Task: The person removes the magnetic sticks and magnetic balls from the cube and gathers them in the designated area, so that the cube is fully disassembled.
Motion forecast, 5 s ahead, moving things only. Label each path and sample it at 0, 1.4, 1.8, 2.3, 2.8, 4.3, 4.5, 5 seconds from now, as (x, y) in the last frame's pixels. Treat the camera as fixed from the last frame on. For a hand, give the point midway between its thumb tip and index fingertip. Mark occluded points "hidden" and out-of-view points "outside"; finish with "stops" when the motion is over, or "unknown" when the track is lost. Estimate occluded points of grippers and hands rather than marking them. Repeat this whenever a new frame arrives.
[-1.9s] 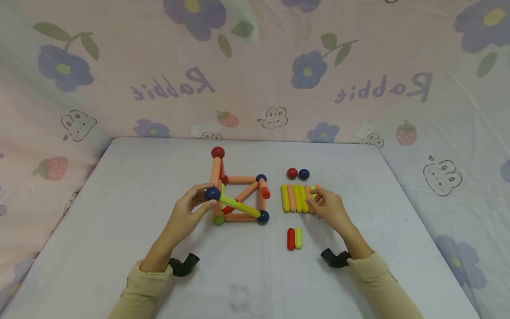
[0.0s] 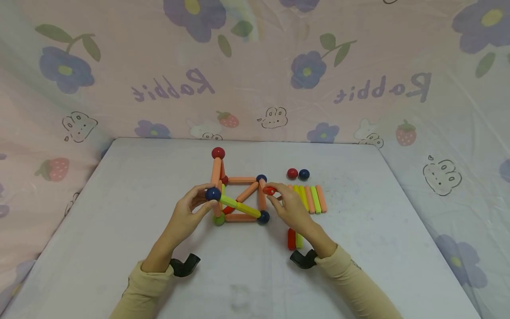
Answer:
short red magnetic stick: (269, 191) (297, 212) (305, 225) (305, 236) stops
right hand: (268, 193) (298, 211) (304, 223) (303, 234) (302, 228) (262, 182) (262, 181) (268, 184)

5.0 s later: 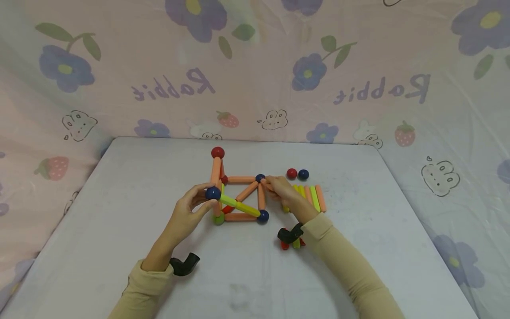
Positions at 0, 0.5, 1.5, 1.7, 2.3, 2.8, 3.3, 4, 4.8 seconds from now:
long pink magnetic stick: (267, 185) (271, 185) (290, 188) (297, 188) (321, 190) (328, 194) (327, 198) stops
left hand: (217, 195) (217, 195) (216, 195) (217, 195) (217, 195) (216, 195) (217, 195) (216, 195) (208, 165)
right hand: (268, 184) (270, 183) (291, 186) (298, 185) (323, 185) (330, 188) (329, 195) (329, 197) (254, 205)

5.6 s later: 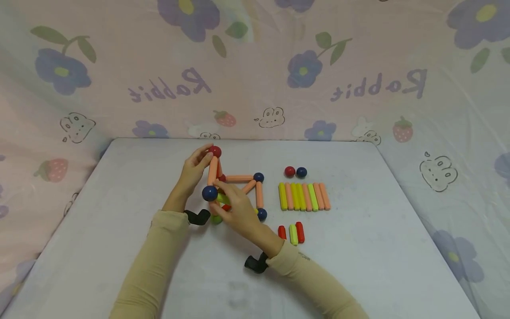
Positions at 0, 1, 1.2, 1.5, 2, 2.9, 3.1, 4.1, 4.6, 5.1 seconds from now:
dark blue magnetic ball: (210, 193) (215, 200) (219, 202) (227, 202) (240, 201) (265, 192) (266, 191) (268, 194) (268, 195) (279, 188)
long pink magnetic stick: (213, 171) (210, 177) (210, 180) (213, 183) (218, 188) (239, 194) stops
left hand: (214, 148) (201, 157) (201, 160) (199, 164) (200, 173) (216, 194) stops
right hand: (212, 195) (215, 202) (218, 203) (225, 203) (238, 202) (260, 193) (260, 192) (265, 193) (262, 194) (270, 189)

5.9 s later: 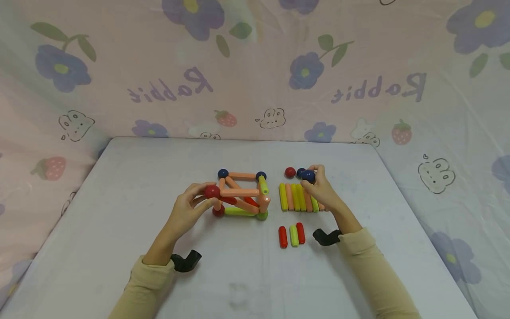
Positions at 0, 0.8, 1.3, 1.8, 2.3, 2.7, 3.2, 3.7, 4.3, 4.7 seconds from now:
right hand: (308, 177) (316, 171) (316, 173) (317, 172) (320, 168) (304, 175) (265, 190) (232, 195) (227, 195) (231, 192)

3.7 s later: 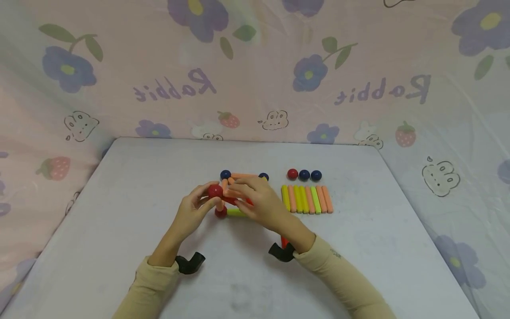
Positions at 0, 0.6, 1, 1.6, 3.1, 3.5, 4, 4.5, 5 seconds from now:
long pink magnetic stick: (237, 192) (234, 193) (240, 191) (267, 191) (329, 193) (333, 195) stops
right hand: (234, 196) (229, 196) (233, 192) (262, 192) (329, 186) (334, 188) (334, 190) (335, 191) (317, 197)

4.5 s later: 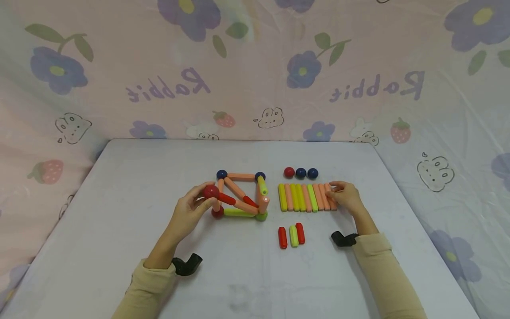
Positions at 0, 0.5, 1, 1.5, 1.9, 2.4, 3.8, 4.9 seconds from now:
long pink magnetic stick: (264, 205) (264, 205) (264, 205) (264, 204) (266, 204) (270, 201) (322, 188) (336, 196)
right hand: (332, 189) (313, 195) (278, 209) (263, 212) (264, 212) (267, 209) (326, 191) (341, 197)

